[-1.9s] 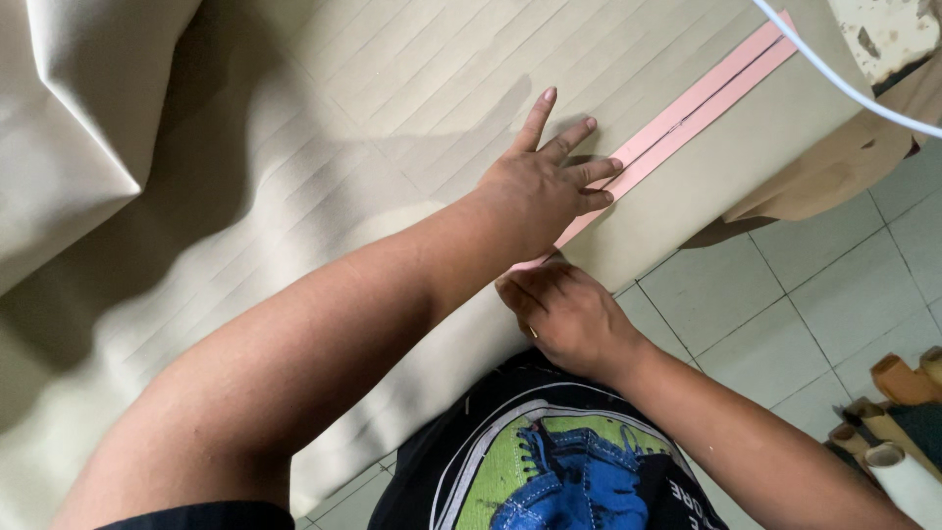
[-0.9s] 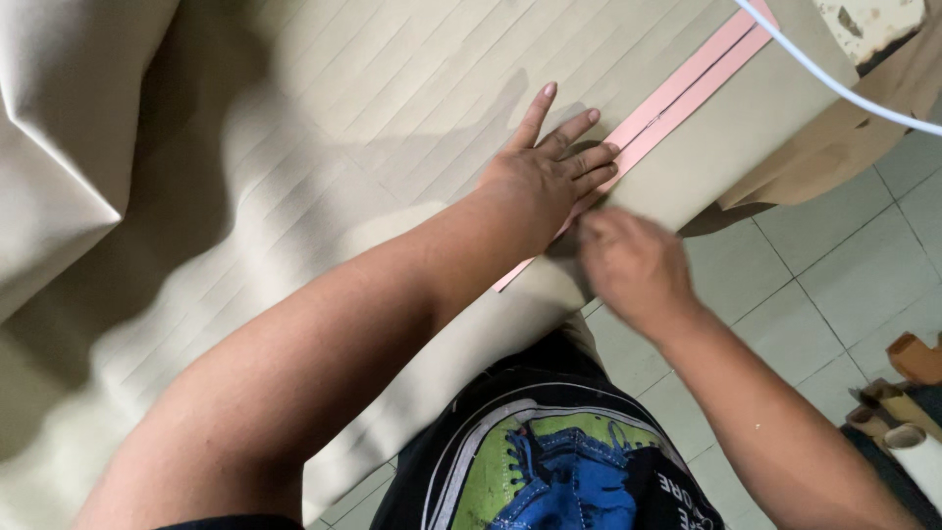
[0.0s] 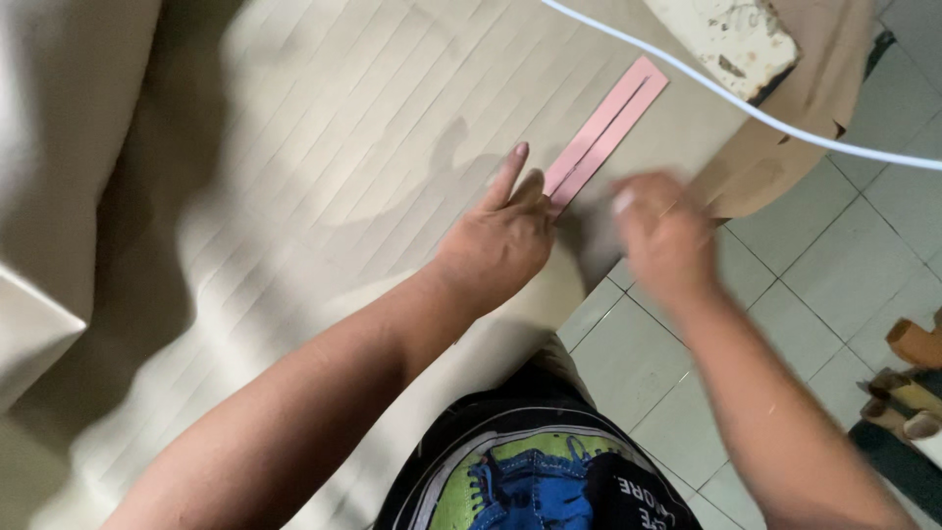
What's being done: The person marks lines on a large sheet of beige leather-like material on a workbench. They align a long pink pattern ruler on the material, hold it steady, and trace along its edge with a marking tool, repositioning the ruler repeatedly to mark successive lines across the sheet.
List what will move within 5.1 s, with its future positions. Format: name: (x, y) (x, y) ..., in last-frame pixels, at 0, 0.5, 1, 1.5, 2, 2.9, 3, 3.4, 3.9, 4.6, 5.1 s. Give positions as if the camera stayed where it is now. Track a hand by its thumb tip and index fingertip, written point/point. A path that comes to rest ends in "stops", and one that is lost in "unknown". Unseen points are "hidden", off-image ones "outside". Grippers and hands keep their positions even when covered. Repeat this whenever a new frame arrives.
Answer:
pink pattern ruler: (565, 177) (604, 123) (620, 101) (632, 85) (636, 78) (611, 196) (627, 212) (656, 219) (644, 177) (621, 178) (620, 171)
thin gold marking tool: hidden (715, 72) (715, 50) (714, 28) (726, 34) (739, 71) (769, 96) (826, 93) hidden hidden (798, 19)
left hand: (531, 237)/(541, 210) (546, 192)/(614, 131) (551, 187)/(619, 130) (562, 187)/(631, 114) (564, 183)/(635, 107) (518, 329)/(518, 293) (535, 338)/(527, 302) (557, 351)/(518, 335) (541, 321)/(505, 320) (526, 322)/(507, 312) (523, 319)/(504, 312)
right hand: (631, 200)/(620, 194) (706, 70)/(696, 75) (642, 131)/(638, 125) (700, 25)/(692, 22) (712, 30)/(696, 40) (697, 110)/(725, 74) (734, 124)/(750, 90) (778, 112)/(790, 99) (770, 57)/(789, 46) (745, 54)/(755, 47) (756, 43)/(754, 38)

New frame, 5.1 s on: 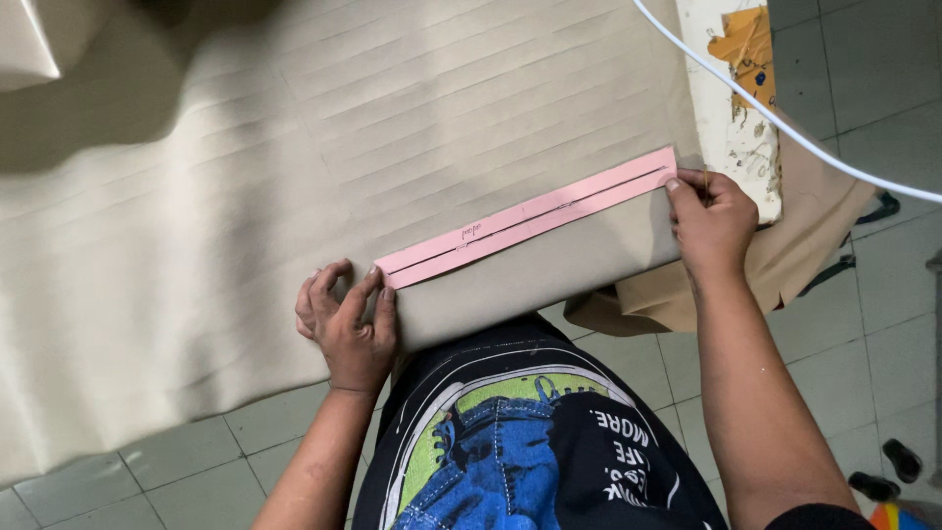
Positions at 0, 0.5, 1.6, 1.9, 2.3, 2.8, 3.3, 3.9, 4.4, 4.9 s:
pink pattern ruler: (528, 218) (523, 219) (523, 224) (525, 225) (528, 222) (524, 220) (523, 226) (523, 222) (528, 221) (512, 232)
thin gold marking tool: (705, 181) hidden (688, 182) (683, 180) (678, 179) (505, 247) (557, 221) (429, 264) hidden hidden
left hand: (391, 291)/(379, 277) (431, 296)/(433, 257) (485, 317)/(492, 252) (487, 319)/(492, 253) (484, 320)/(491, 252) (484, 316)/(475, 260) (483, 321)/(469, 261) (487, 318)/(474, 272) (489, 320)/(476, 284) (392, 312)/(360, 273)
right hand: (671, 181)/(674, 178) (664, 182)/(674, 176) (675, 171)/(664, 185) (567, 217)/(570, 215) (660, 171)/(661, 174) (489, 247)/(487, 242) (550, 224)/(554, 218) (417, 272)/(414, 264) (447, 272)/(446, 267) (617, 198)/(618, 169)

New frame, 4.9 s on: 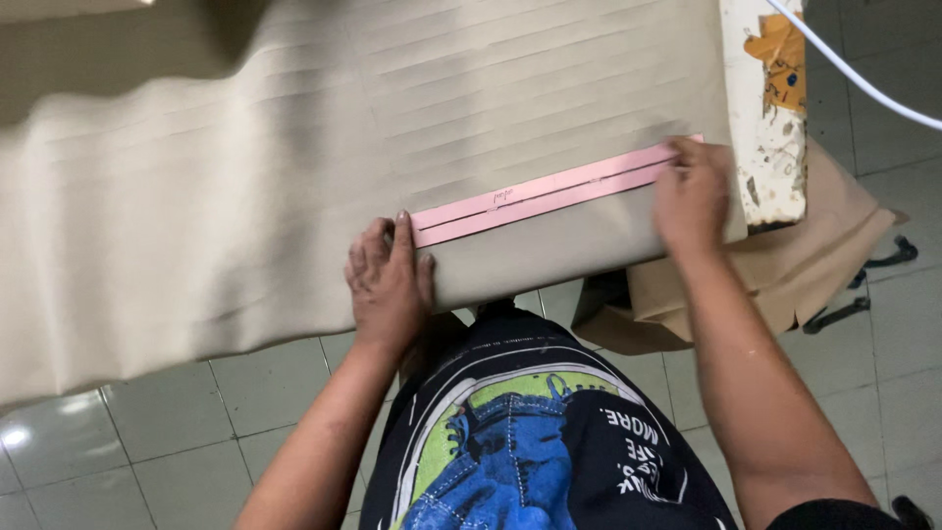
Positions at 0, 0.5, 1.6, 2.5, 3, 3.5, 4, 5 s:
pink pattern ruler: (556, 191) (571, 213) (562, 232) (561, 229) (563, 228) (563, 224) (561, 214) (540, 197)
thin gold marking tool: hidden hidden (741, 195) (738, 204) (738, 205) (721, 195) (704, 186) (691, 173)
left hand: (426, 265)/(400, 221) (425, 265)/(416, 251) (427, 291)/(406, 262) (427, 285)/(406, 257) (424, 283)/(411, 256) (420, 255)/(419, 253) (501, 229)/(569, 213) (491, 195)/(595, 179)
right hand: (665, 166)/(668, 137) (698, 187)/(715, 178) (693, 202)/(708, 200) (697, 201)/(705, 198) (698, 199)/(705, 198) (692, 195)/(703, 195) (675, 184)/(689, 179) (683, 162)/(678, 160)

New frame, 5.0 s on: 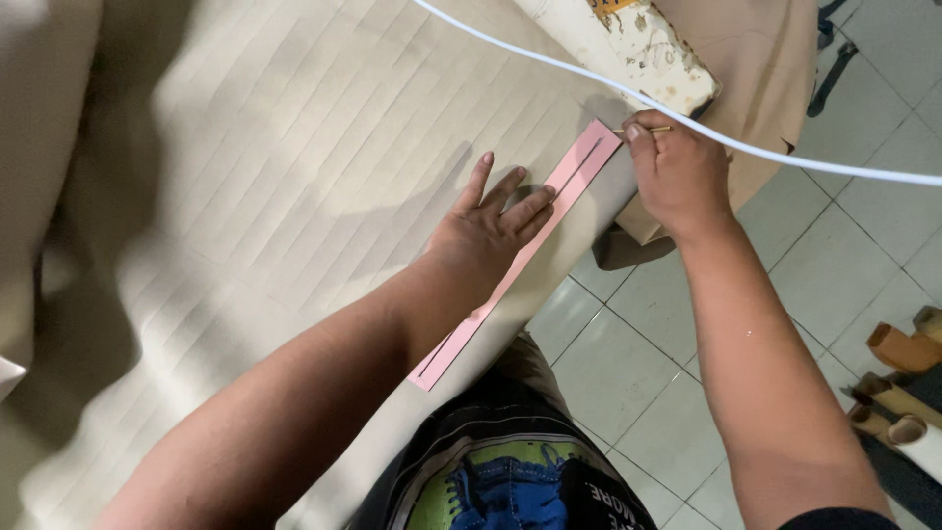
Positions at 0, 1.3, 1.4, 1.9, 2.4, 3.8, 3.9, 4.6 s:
pink pattern ruler: (521, 255) (514, 255) (513, 258) (505, 262) (501, 265) (492, 272) (491, 273) (491, 264)
thin gold marking tool: (648, 130) (618, 161) hidden hidden hidden (411, 437) (408, 440) (414, 433)
left hand: (477, 284)/(560, 202) (452, 321)/(523, 228) (454, 323)/(529, 226) (423, 348)/(504, 252) (417, 354)/(495, 260) (409, 362)/(482, 267) (408, 361)/(482, 267) (410, 354)/(481, 262)
right hand: (632, 127)/(625, 125) (604, 159)/(605, 157) (577, 201)/(577, 204) (503, 303)/(497, 296) (481, 326)/(484, 322) (396, 424)/(378, 413) (392, 424)/(372, 416) (399, 423)/(383, 411)

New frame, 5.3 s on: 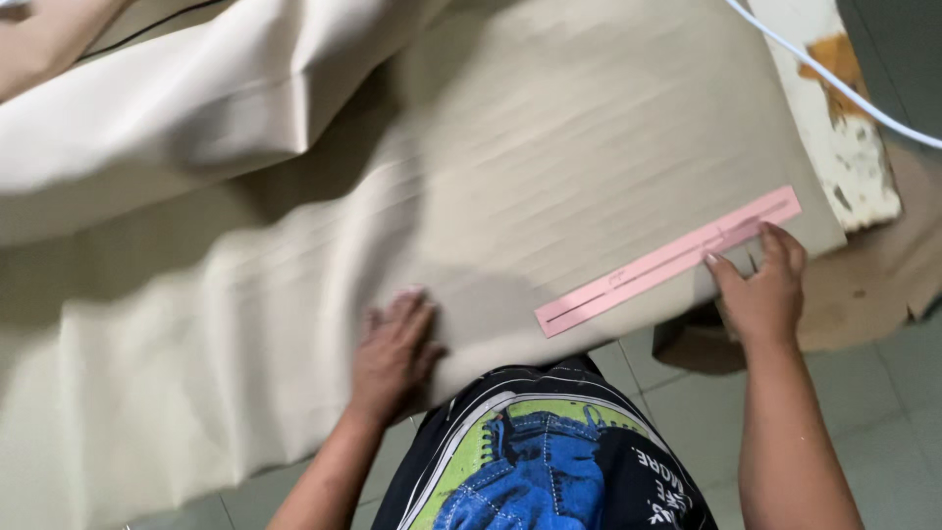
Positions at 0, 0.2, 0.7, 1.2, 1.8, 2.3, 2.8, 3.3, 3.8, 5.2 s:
pink pattern ruler: (670, 261) (682, 282) (630, 326) (354, 355) (64, 366) (64, 366) (64, 366) (64, 366) (104, 363) (90, 329)
thin gold marking tool: (752, 262) hidden hidden hidden (497, 264) (504, 284) (293, 232) (302, 264) (309, 294) (339, 273)
large beige leather-like sheet: (405, 221) (405, 221) (405, 221) (376, 229) (361, 236) (326, 248) (251, 272) (207, 255) (175, 269) (175, 269)
left hand: (440, 349)/(427, 307) (308, 363)/(263, 355) (254, 372)/(201, 366) (141, 495)/(178, 502) (142, 511)/(150, 525) (123, 414)/(88, 397) (37, 401)/outside outside (125, 378)/(104, 343) (91, 376)/(72, 361)
right hand: (710, 258)/(764, 222) (722, 250)/(788, 198) (715, 238)/(790, 181) (592, 258)/(590, 260) (484, 265)/(503, 231) (488, 274)/(513, 239) (280, 235)/(273, 185) (136, 132)/(141, 63) (293, 338)/(309, 283) (319, 266)/(323, 250)

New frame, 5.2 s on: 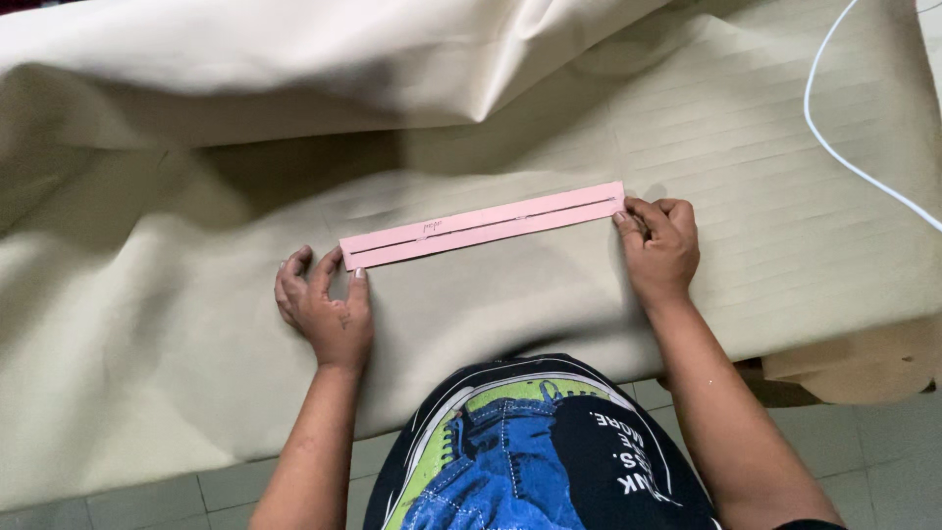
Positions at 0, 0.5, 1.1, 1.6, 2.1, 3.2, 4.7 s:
pink pattern ruler: (483, 225) (479, 222) (471, 218) (464, 215) (464, 217) (462, 215) (460, 210)
thin gold marking tool: (640, 225) (635, 225) (634, 223) (629, 223) hidden (627, 209) (644, 206)
left hand: (361, 275)/(343, 256) (358, 275)/(339, 258) (356, 271)/(333, 252) (353, 270)/(340, 251) (460, 278)/(460, 230) (440, 266)/(473, 233) (435, 252)/(485, 229)
right hand: (617, 215)/(627, 201) (613, 213)/(620, 196) (611, 213)/(620, 197) (606, 213)/(615, 196) (639, 187)/(631, 184) (608, 212)/(606, 208) (632, 206)/(635, 200)

